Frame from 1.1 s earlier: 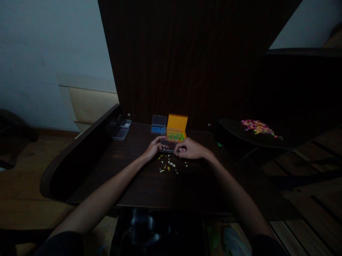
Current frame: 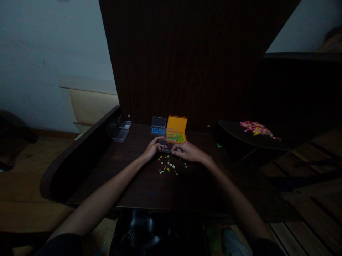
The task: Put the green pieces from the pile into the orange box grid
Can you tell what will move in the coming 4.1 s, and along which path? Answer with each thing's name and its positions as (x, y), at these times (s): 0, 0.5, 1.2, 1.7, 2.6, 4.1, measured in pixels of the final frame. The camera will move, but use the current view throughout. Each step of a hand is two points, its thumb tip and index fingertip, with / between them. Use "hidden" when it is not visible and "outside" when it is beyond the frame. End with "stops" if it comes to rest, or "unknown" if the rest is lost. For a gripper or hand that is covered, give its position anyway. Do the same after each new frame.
right hand: (173, 153)/(172, 154) (166, 148)/(166, 150) (171, 157)/(167, 157) (165, 158)/(164, 158) (168, 145)/(165, 145) (168, 145)/(165, 146)

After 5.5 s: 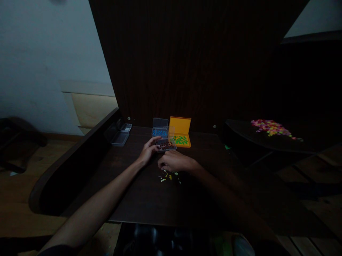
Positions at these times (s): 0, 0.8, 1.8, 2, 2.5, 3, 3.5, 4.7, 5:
right hand: (164, 168)/(161, 170) (178, 145)/(175, 146) (174, 151)/(171, 150) (175, 151)/(171, 151) (172, 156)/(168, 156) (165, 167)/(162, 169) (164, 166)/(163, 168) (177, 147)/(174, 147) (176, 151)/(173, 151)

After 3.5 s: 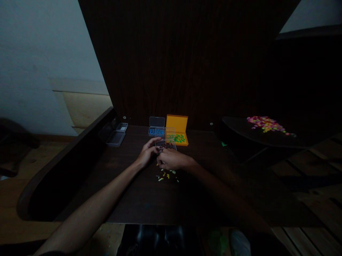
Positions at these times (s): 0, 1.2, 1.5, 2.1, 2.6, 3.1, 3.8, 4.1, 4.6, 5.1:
right hand: (162, 165)/(161, 167) (174, 145)/(171, 145) (174, 149)/(170, 150) (170, 165)/(165, 168) (172, 166)/(166, 171) (175, 166)/(169, 168) (173, 168)/(173, 169) (174, 169)/(172, 170) (176, 167)/(175, 168) (181, 165)/(179, 165)

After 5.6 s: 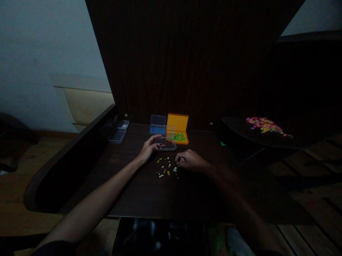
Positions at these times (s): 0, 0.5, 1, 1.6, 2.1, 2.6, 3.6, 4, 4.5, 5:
left hand: (157, 148)/(161, 136) (157, 148)/(161, 137) (156, 148)/(161, 137) (157, 148)/(161, 137) (157, 148)/(161, 137) (160, 149)/(163, 137) stops
right hand: (178, 164)/(176, 163) (177, 164)/(176, 164) (179, 163)/(177, 164) (178, 164)/(176, 164) (176, 164)/(176, 163) (176, 152)/(175, 151) (165, 146)/(164, 145) (168, 145)/(164, 147) (168, 146)/(162, 147) (172, 143)/(167, 144)

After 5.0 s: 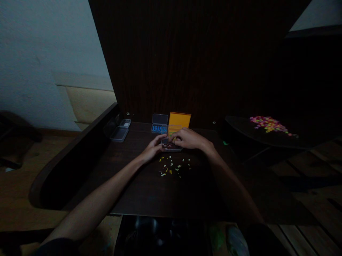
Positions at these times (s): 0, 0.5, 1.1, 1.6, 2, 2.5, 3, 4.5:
clear plastic box with brown pieces: (170, 144) (166, 141) stops
left hand: (164, 149)/(167, 136) (160, 145)/(162, 134) stops
right hand: (174, 142)/(169, 142) (168, 164)/(164, 166) (166, 163)/(164, 166) (166, 157)/(165, 161) (167, 162)/(165, 164) (168, 161)/(166, 162) (168, 161)/(165, 160) (169, 166)/(164, 168)

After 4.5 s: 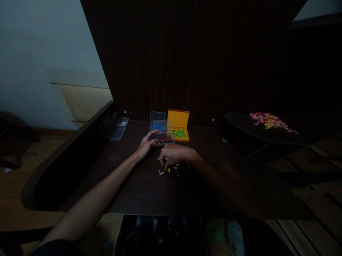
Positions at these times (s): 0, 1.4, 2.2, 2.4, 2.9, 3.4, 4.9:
right hand: (168, 165)/(162, 167) (166, 164)/(165, 165) (167, 162)/(169, 163) (171, 162)/(171, 164) (170, 163)/(169, 163) (168, 163)/(168, 164) (168, 146)/(166, 145)

